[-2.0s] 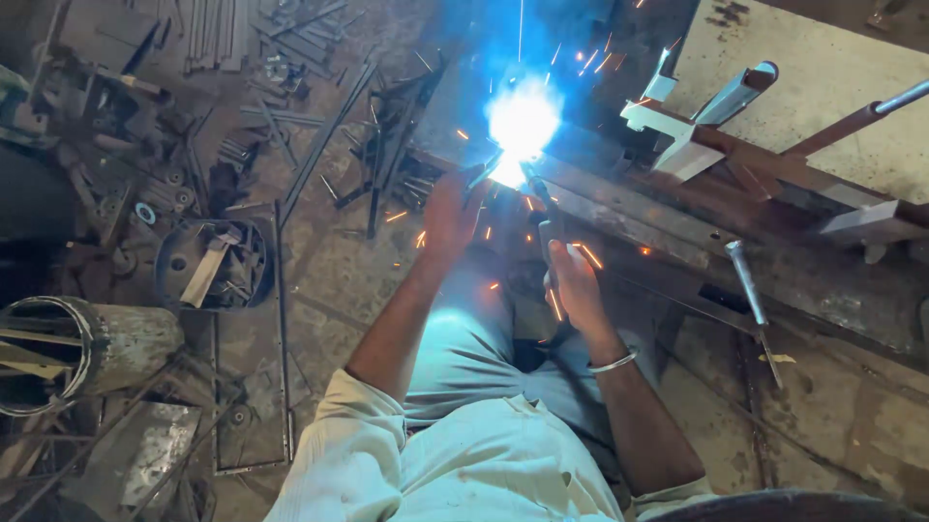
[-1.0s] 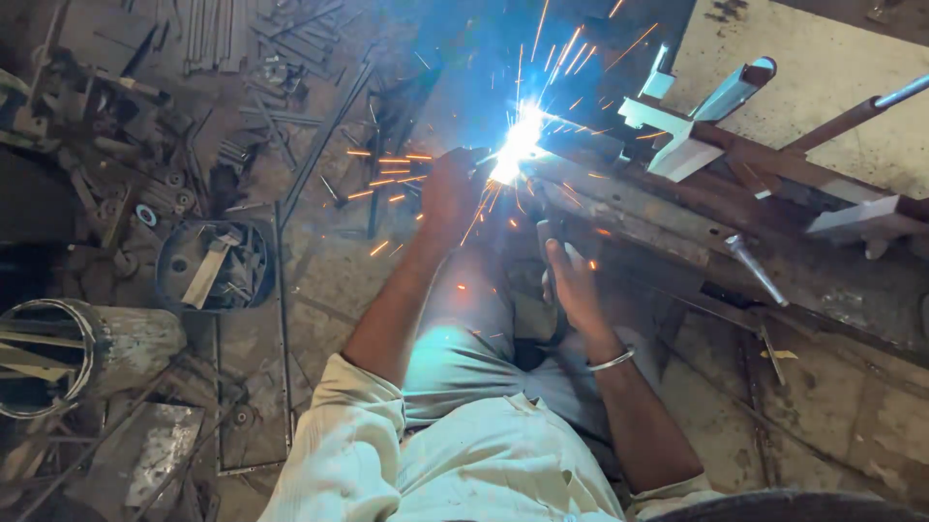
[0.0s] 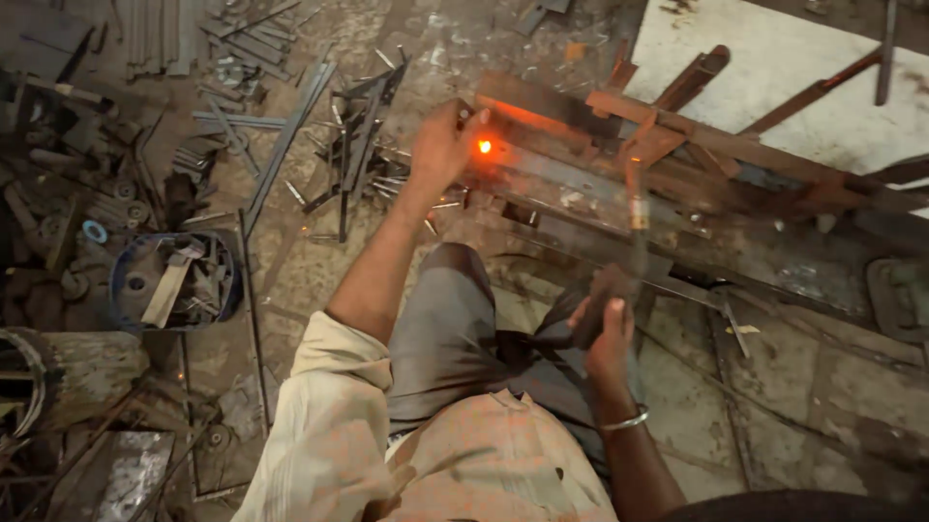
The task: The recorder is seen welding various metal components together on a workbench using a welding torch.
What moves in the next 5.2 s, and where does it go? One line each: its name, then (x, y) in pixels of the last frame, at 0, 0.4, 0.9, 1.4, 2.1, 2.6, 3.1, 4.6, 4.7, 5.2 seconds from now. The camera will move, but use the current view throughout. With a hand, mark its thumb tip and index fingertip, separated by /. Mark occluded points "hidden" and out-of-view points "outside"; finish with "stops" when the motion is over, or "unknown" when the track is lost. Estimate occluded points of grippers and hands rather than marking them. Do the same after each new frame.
welding torch: (617, 280) (698, 323) (669, 295) (910, 111) outside (817, 65) (813, 67) outside stops
flat steel bracket with end pins: (588, 186) (584, 181) (247, 252) (283, 361) (373, 375) (342, 281) (284, 117) hidden hidden (360, 122)
flat steel bracket with end pins: hidden (622, 6) (622, 6) (622, 6) (622, 6) (622, 6) (622, 6) (638, 18) (638, 13) (603, 23)
left hand: (484, 116)/(470, 118) (477, 81)/(472, 114) (59, 200)/(70, 237) (248, 309)/(250, 342) (342, 339)/(348, 361) (335, 263)/(340, 278) (266, 108)/(259, 105) (619, 79)/(613, 63) (620, 85)/(613, 81) (566, 22)/(562, 44)
right hand: (619, 301)/(599, 280) (705, 354)/(651, 338) (687, 318)/(646, 302) (917, 144)/(864, 133) outside (817, 41)/(808, 62) (831, 21)/(824, 47) (786, 10)/(832, 19) stops

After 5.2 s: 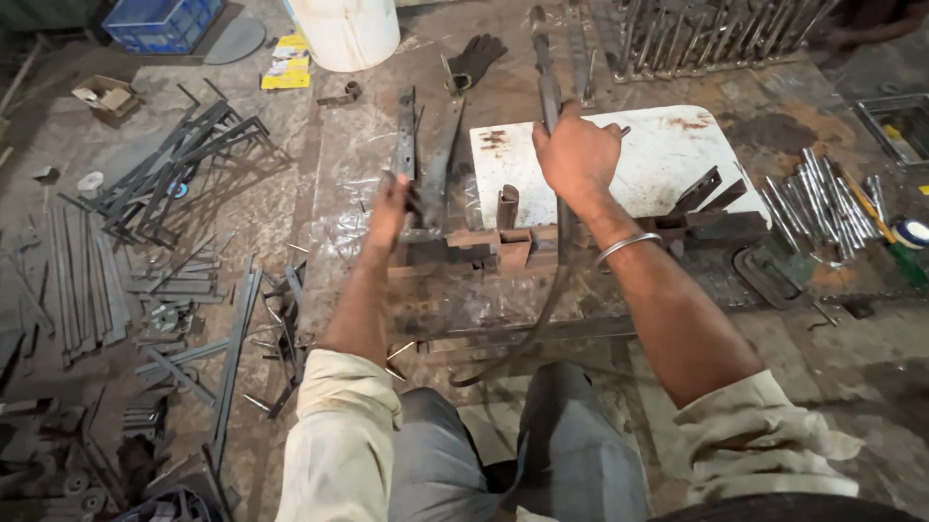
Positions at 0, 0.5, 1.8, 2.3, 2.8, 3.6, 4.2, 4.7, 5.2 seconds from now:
welding torch: (552, 101) (548, 103) (557, 137) (557, 126) (561, 167) (429, 360) (411, 365) (400, 367) (399, 364)
flat steel bracket with end pins: (443, 157) (365, 202) (436, 315) (468, 296) (480, 296) (495, 286) stops
left hand: (402, 177)/(411, 190) (290, 161)/(294, 183) (283, 297)/(289, 309) (339, 280)/(335, 280) (347, 283)/(337, 277) (345, 278)/(341, 269) (346, 282)/(335, 276) (353, 284)/(340, 269) (348, 276)/(345, 267)
right hand: (534, 127)/(569, 118) (532, 131)/(565, 122) (541, 126)/(570, 132) (541, 109)/(554, 121) (562, 166)/(560, 177) (436, 366)/(447, 389) (413, 371)/(429, 390) (400, 374)/(416, 390) (400, 373)/(415, 385)

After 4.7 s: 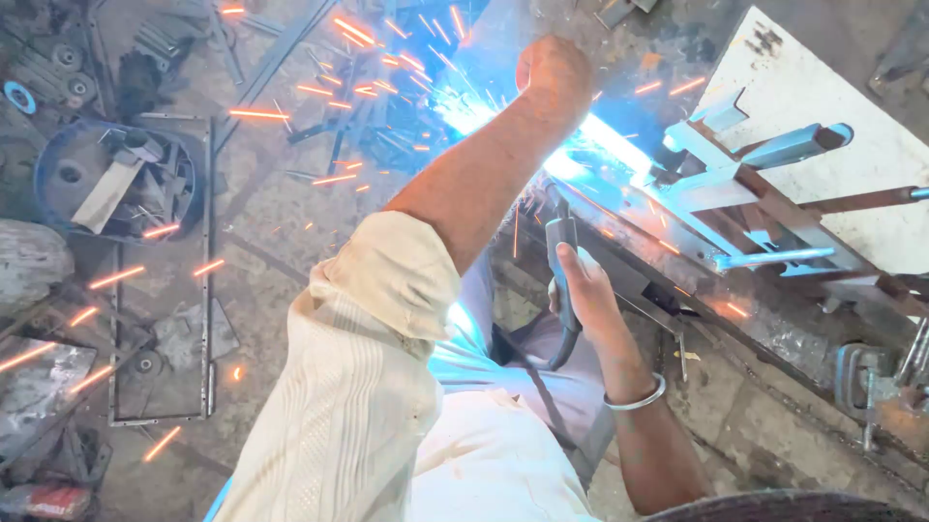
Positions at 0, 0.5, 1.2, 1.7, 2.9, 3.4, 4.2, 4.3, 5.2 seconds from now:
welding torch: (560, 236) (561, 233) (567, 231) (565, 229) (583, 226) (583, 230) (603, 227) (619, 246) (642, 337)
flat steel bracket with end pins: (631, 215) (632, 214) (639, 205) (640, 206) (652, 198) (650, 206) (648, 218) (649, 217) (601, 178)
left hand: (559, 116)/(555, 88) (556, 102)/(558, 89) (560, 92)/(565, 86) (555, 92)/(558, 88) (554, 74)/(552, 80) (551, 84)/(549, 87) (555, 90)/(562, 80) (559, 96)/(573, 72) (535, 35)/(520, 44)
right hand: (564, 246)/(552, 265) (564, 244)/(553, 260) (569, 240)/(560, 260) (570, 239)/(559, 259) (582, 237)/(569, 259) (582, 239)/(567, 261) (601, 256)/(581, 265) (615, 271)/(589, 276) (642, 343)/(604, 334)

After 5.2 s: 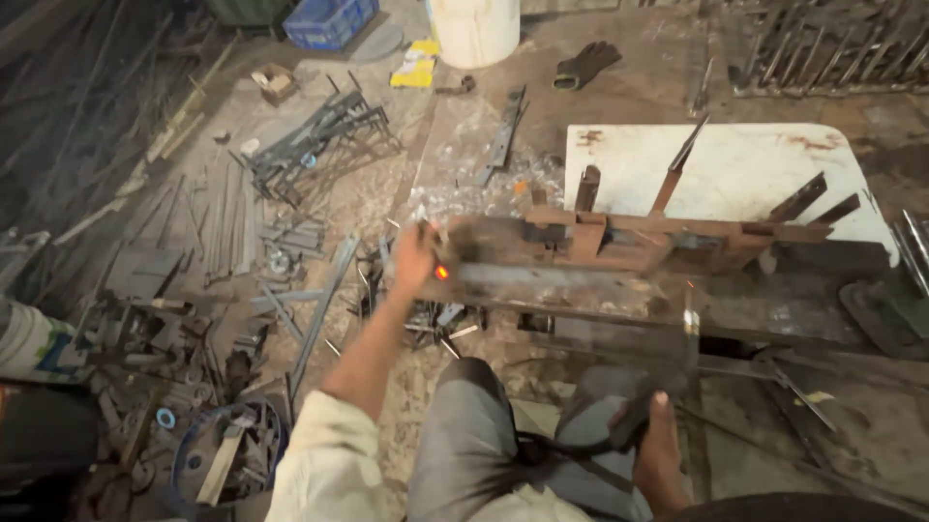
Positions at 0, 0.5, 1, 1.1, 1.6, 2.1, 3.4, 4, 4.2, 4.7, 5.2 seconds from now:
welding torch: (662, 389) (661, 389) (661, 391) (667, 390) (670, 387) (666, 384) (652, 402) (619, 387) (602, 376) (527, 348) (516, 342)
flat steel bracket with end pins: (540, 278) (513, 269) (519, 277) (524, 269) (510, 285) (410, 272) (566, 280) (560, 284) (562, 285) (567, 297) (561, 297)
left hand: (431, 223)/(431, 231) (409, 219)/(386, 216) (640, 275)/(619, 248) (653, 263)/(630, 234) (628, 267)/(616, 258) (408, 196)/(417, 220) (468, 217)/(469, 226) (471, 264)/(465, 257) (461, 291)/(455, 282) (456, 334)/(449, 335) (455, 336)/(450, 340)
right hand: (663, 395)/(629, 404) (663, 398)/(629, 406) (667, 402)/(635, 410) (671, 402)/(633, 412) (671, 394)/(640, 402) (665, 392)/(634, 400) (641, 414)/(620, 410) (615, 399)/(596, 398) (601, 392)/(587, 391) (531, 356)/(529, 370) (520, 350)/(521, 364)

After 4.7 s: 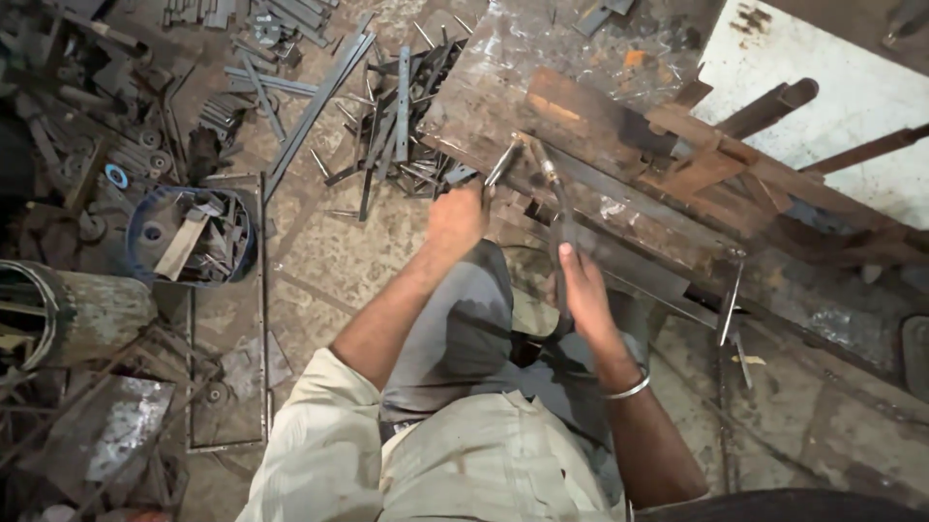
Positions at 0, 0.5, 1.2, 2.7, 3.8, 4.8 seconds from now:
welding torch: (563, 236) (556, 227) stops
right hand: (568, 248)/(552, 258) (560, 238)/(548, 250) (548, 228)/(539, 237) (553, 225)/(545, 243) stops

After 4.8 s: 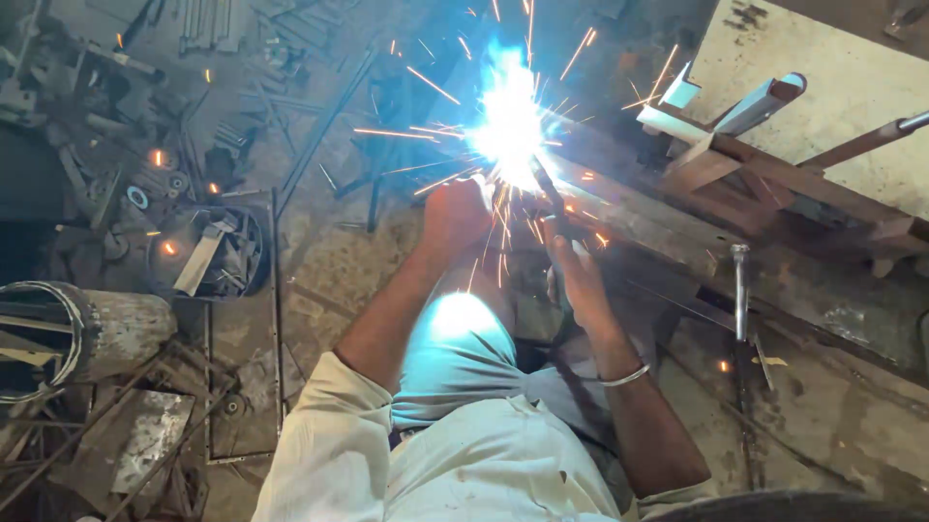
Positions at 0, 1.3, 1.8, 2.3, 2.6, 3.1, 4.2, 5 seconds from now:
welding torch: (557, 229) (554, 232) (553, 232) (554, 232) (552, 232) (553, 234) (605, 284) (576, 303)
flat steel bracket with end pins: (631, 207) (631, 218) (631, 218) (631, 218) (631, 219) (633, 219) (640, 208) (598, 190)
left hand: (486, 191)/(480, 192) (483, 179)/(482, 178) (490, 165)/(487, 166) (491, 162)/(488, 161) (495, 158)/(494, 158) (495, 154)/(494, 151) (549, 113)/(534, 122) (491, 98)/(480, 100)
right hand: (561, 237)/(548, 253) (558, 238)/(545, 253) (557, 239)/(546, 256) (557, 240)/(544, 255) (557, 240)/(543, 257) (556, 241)/(545, 257) (603, 294)/(580, 312) (574, 316)/(575, 302)

